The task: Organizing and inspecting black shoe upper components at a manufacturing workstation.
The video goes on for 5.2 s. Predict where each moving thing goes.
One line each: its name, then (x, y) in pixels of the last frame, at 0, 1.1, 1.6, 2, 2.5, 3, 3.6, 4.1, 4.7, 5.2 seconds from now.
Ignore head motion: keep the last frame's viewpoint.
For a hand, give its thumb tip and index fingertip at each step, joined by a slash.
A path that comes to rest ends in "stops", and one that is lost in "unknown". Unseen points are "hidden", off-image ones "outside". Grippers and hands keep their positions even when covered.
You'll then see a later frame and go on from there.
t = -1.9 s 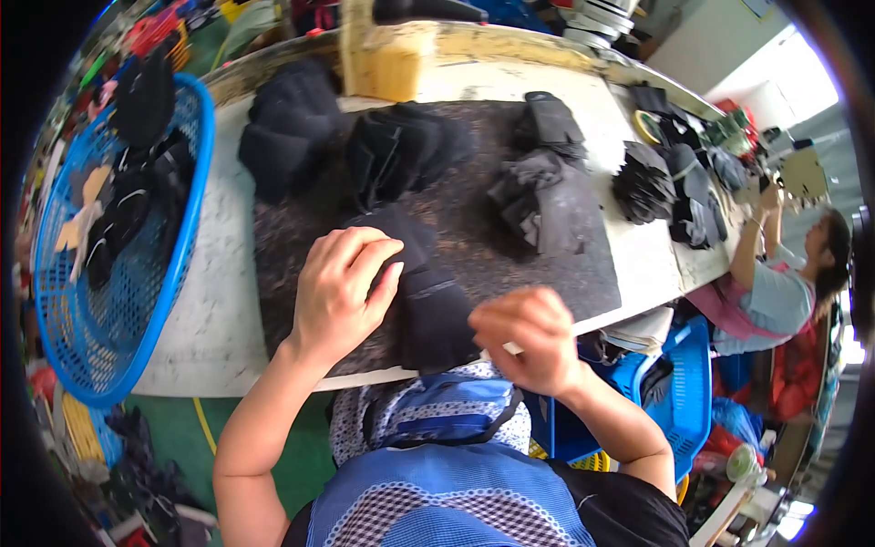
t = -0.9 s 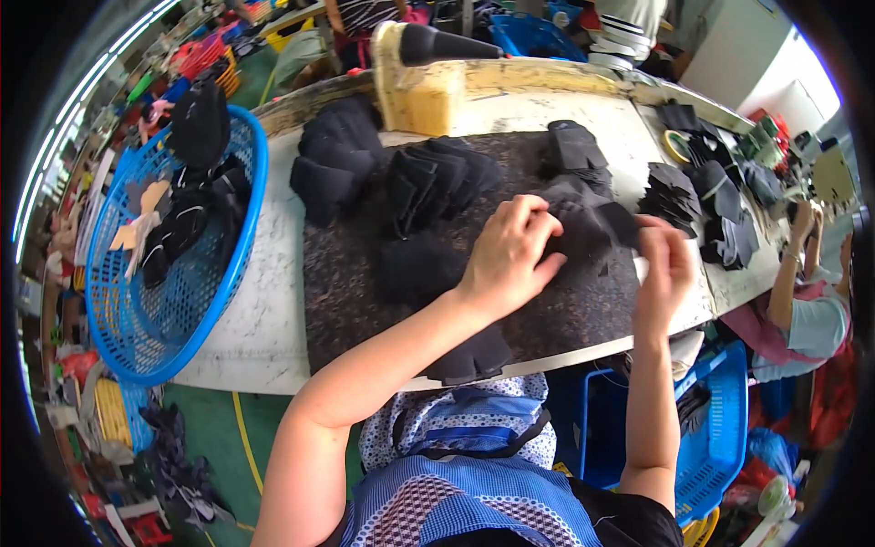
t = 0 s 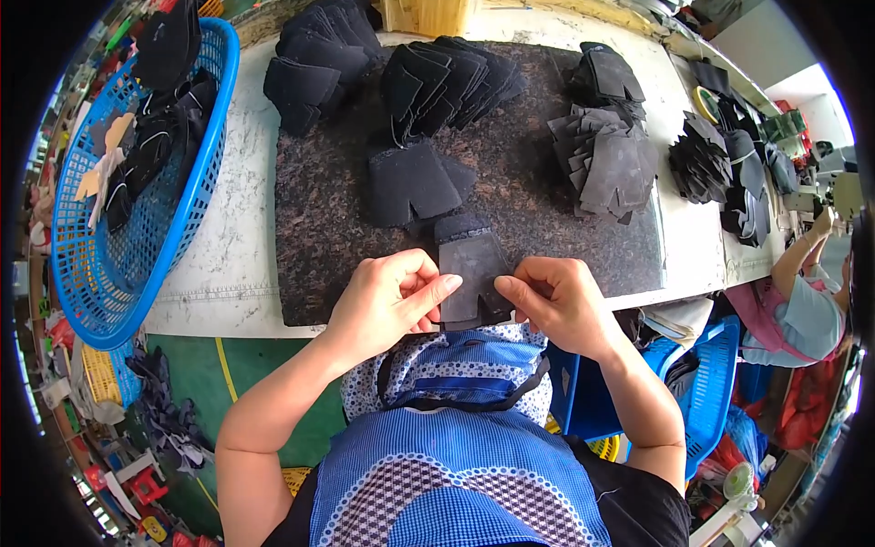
gray notched reinforcement piece: (618, 174) (618, 174) (618, 174) (617, 169) (616, 163) (695, 212) (469, 266) (469, 272) (473, 271) hidden
black fabric shoe upper piece: (410, 183) (414, 170) (473, 283) (473, 283) (473, 283) (473, 283) hidden hidden hidden hidden
black fabric shoe upper piece: hidden hidden hidden hidden (407, 175) (407, 175) (407, 175) (407, 175) (412, 161) (476, 275)
left hand: (455, 283)/(435, 297) (413, 239)/(410, 198) (426, 138)/(398, 59) (423, 107)/(420, 42) (578, 177)/(585, 138) (605, 243)/(589, 182) (453, 276)/(430, 293) (429, 282)/(392, 278) (412, 233)/(409, 209) (506, 195)/(507, 165)
right hand: (499, 288)/(515, 303) (458, 161)/(452, 151) (507, 166)/(533, 100) (519, 77)/(531, 34) (577, 200)/(613, 189) (660, 250)/(677, 250) (498, 272)/(515, 289) (510, 274)/(544, 265) (426, 145)/(431, 142) (618, 216)/(635, 192)

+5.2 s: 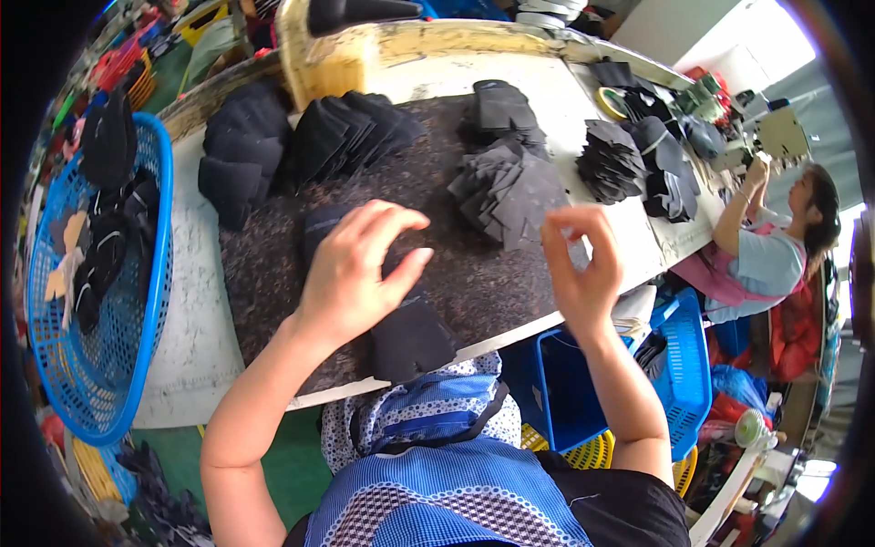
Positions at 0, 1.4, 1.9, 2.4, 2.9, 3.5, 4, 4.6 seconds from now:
gray notched reinforcement piece: (532, 200) (424, 390) (411, 336) (405, 340) (405, 340) hidden hidden hidden
gray notched reinforcement piece: hidden (531, 201) (531, 201) (531, 201) (531, 201) (531, 201) (516, 205) (477, 360)
black fabric shoe upper piece: (325, 232) (325, 232) (325, 232) (325, 232) (333, 236) (420, 327) stops
left hand: (422, 254)/(418, 228) (411, 399)/(387, 408) (401, 343)/(384, 354) (314, 304)/(317, 290) (336, 300)/(336, 287) (442, 253)/(443, 204) (490, 239)/(512, 183) (470, 401)/(461, 353)
right hand: (530, 245)/(541, 219) (456, 392)/(463, 403) (440, 344)/(457, 349) (350, 261)/(357, 231) (340, 223)/(348, 220) (545, 218)/(554, 199) (525, 204)/(529, 183) (497, 338)/(509, 321)

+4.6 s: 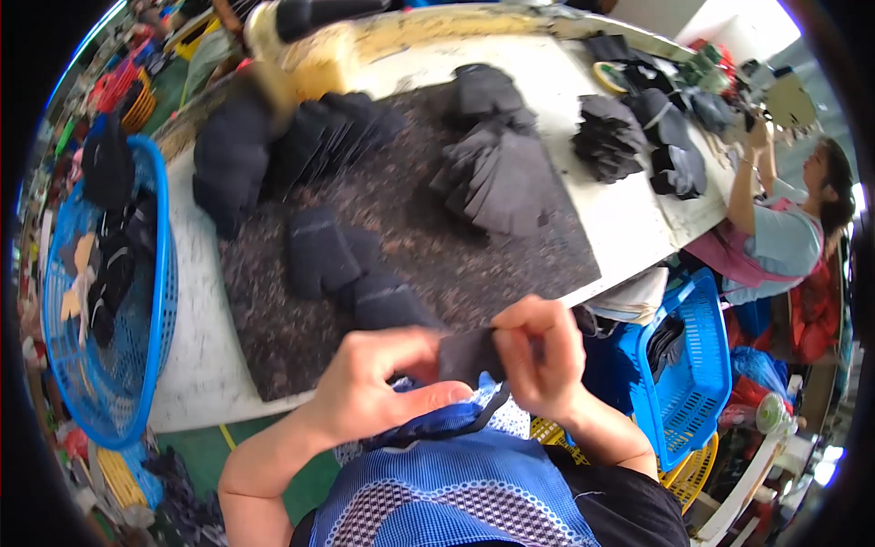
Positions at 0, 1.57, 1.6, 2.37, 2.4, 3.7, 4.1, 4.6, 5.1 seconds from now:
gray notched reinforcement piece: (469, 356) (407, 324) (407, 324) hidden hidden hidden hidden hidden hidden
gray notched reinforcement piece: (515, 191) hidden hidden (525, 191) (524, 192) (558, 254) (411, 390) (399, 329) (396, 331)
black fabric shoe upper piece: (320, 252) (325, 160) (356, 161) (403, 332) (403, 332) (403, 332) (403, 332) (403, 332) hidden
left hand: (462, 398)/(454, 347) (344, 298)/(334, 274) (342, 294)/(333, 271) (488, 209)/(504, 170) (485, 211)/(503, 172) (479, 225)/(472, 172) (401, 397)/(390, 406) (394, 341)/(375, 350) (362, 362)/(367, 351)
right hand: (493, 331)/(501, 315) (359, 191)/(362, 188) (375, 166)/(378, 164) (545, 196)/(552, 179) (545, 195)/(551, 178) (595, 245)/(598, 245) (443, 390)/(452, 397) (428, 329)/(449, 329) (349, 270)/(341, 247)

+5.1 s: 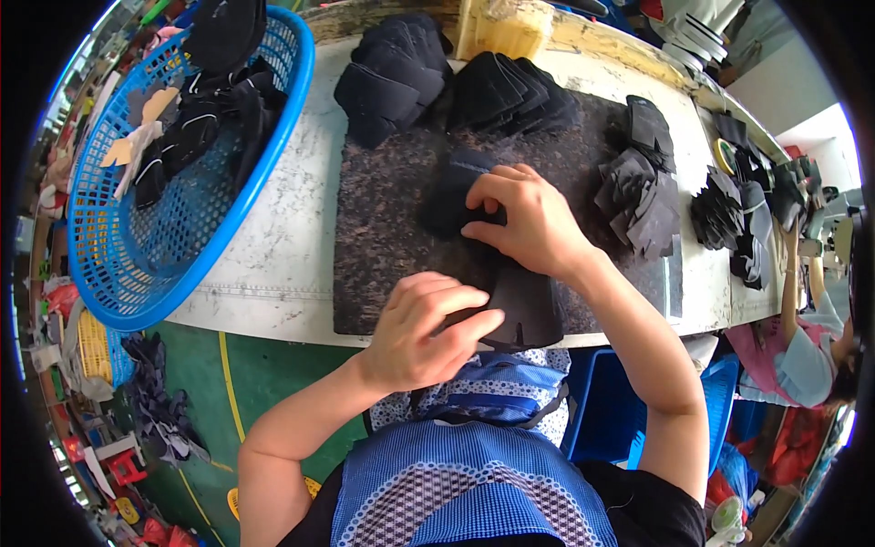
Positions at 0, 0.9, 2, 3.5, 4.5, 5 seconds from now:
gray notched reinforcement piece: (656, 216) (656, 216) (524, 404) (530, 297) hidden hidden
gray notched reinforcement piece: hidden hidden (672, 223) hidden (656, 225) (582, 360)
black fabric shoe upper piece: (455, 196) (536, 300) (536, 300) (536, 300) hidden hidden
black fabric shoe upper piece: hidden (489, 190) (489, 190) (561, 180) (542, 296) (542, 296)
left hand: (469, 326)/(492, 317) (589, 233)/(613, 193) (508, 403)/(492, 400) (452, 236)/(460, 218) (627, 243)/(676, 188) (554, 387)/(526, 370)
right hand: (476, 230)/(478, 205) (673, 229)/(682, 213) (534, 409)/(536, 398) (615, 197)/(612, 194) (658, 227)/(665, 216) (606, 354)/(608, 347)

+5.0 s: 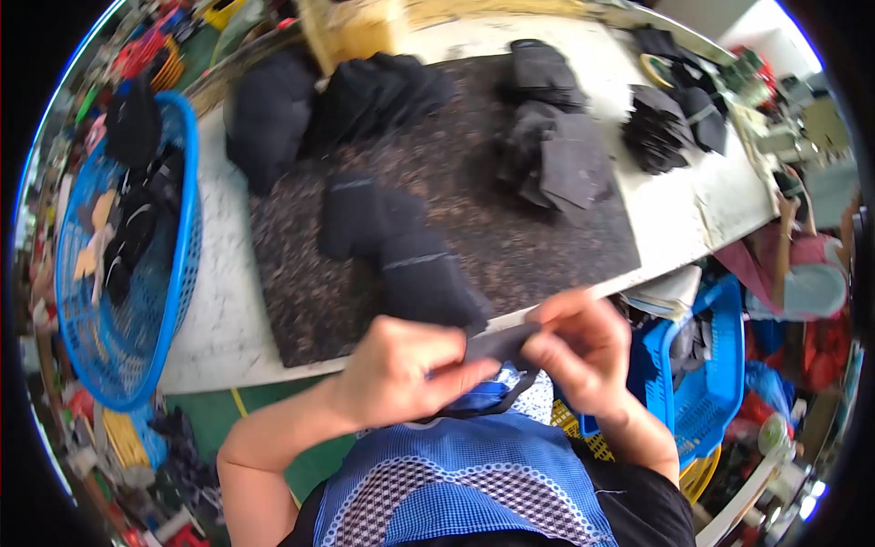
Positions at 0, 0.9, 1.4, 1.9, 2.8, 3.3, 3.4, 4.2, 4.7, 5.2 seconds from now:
gray notched reinforcement piece: (499, 347) (426, 301) (426, 301) (426, 301) hidden hidden hidden hidden hidden hidden
gray notched reinforcement piece: (574, 164) (574, 164) (574, 164) (574, 164) (570, 149) (575, 154) (577, 152) (576, 167) (576, 166) (549, 334)
black fabric shoe upper piece: (353, 215) (353, 215) (363, 216) (360, 133) (434, 306) stops
left hand: (484, 379)/(453, 367) (356, 296)/(330, 308) (378, 289)/(372, 275) (381, 269)/(379, 246) (534, 209)/(568, 133) (540, 200)/(572, 141) (538, 195)/(572, 139) (560, 154)/(533, 156) (553, 168)/(537, 171) (521, 347)/(513, 296)
right hand: (530, 334)/(533, 325) (443, 238)/(482, 241) (373, 222)/(376, 206) (383, 141)/(389, 133) (551, 186)/(570, 184) (559, 180)/(573, 180) (563, 180)/(574, 181) (575, 197)/(579, 206) (585, 197)/(583, 184) (570, 327)/(580, 318)

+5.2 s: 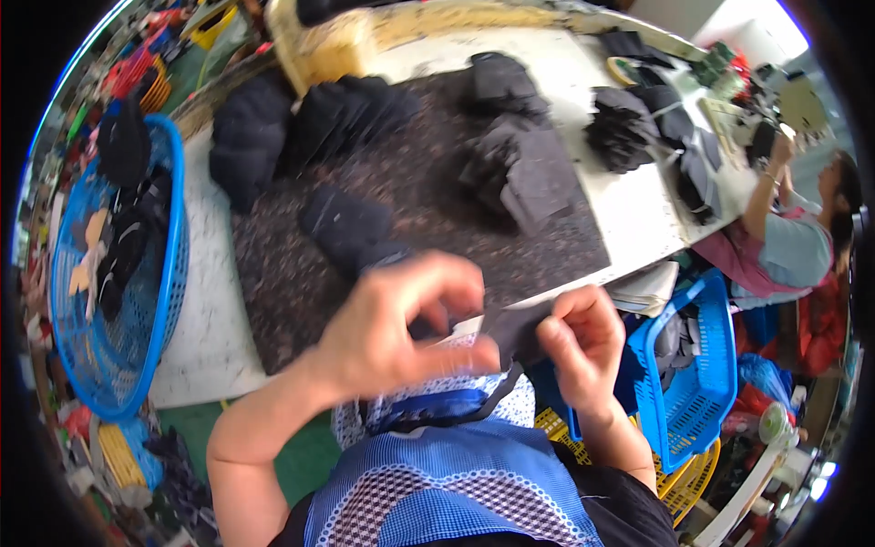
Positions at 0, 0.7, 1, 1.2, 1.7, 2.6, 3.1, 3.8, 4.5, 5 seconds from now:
gray notched reinforcement piece: (517, 334) (401, 303) (402, 305) (402, 305) (402, 305) hidden hidden hidden hidden hidden
gray notched reinforcement piece: hidden hidden hidden hidden hidden (547, 215) (547, 265) (406, 306) stops
black fabric shoe upper piece: (344, 226) (344, 226) (344, 226) (346, 223) (341, 172) (382, 264) stops
black fabric shoe upper piece: hidden hidden hidden hidden (343, 223) (343, 223) (343, 223) (343, 223) (343, 223) (319, 150)
left hand: (488, 347)/(479, 297) (397, 311)/(380, 332) (324, 287)/(309, 300) (310, 269)/(301, 270) (350, 255)/(348, 241) (427, 369)/(430, 359) (440, 336)/(438, 293) (392, 334)/(384, 362) (329, 298)/(316, 312) (352, 259)/(347, 235)
right hand: (540, 327)/(550, 317) (432, 293)/(449, 303) (429, 238)/(445, 227) (387, 227)/(373, 207) (366, 164)/(372, 165) (557, 237)/(557, 222) (567, 265)/(578, 249) (426, 297)/(446, 306) (382, 217)/(390, 198) (365, 143)/(365, 137)

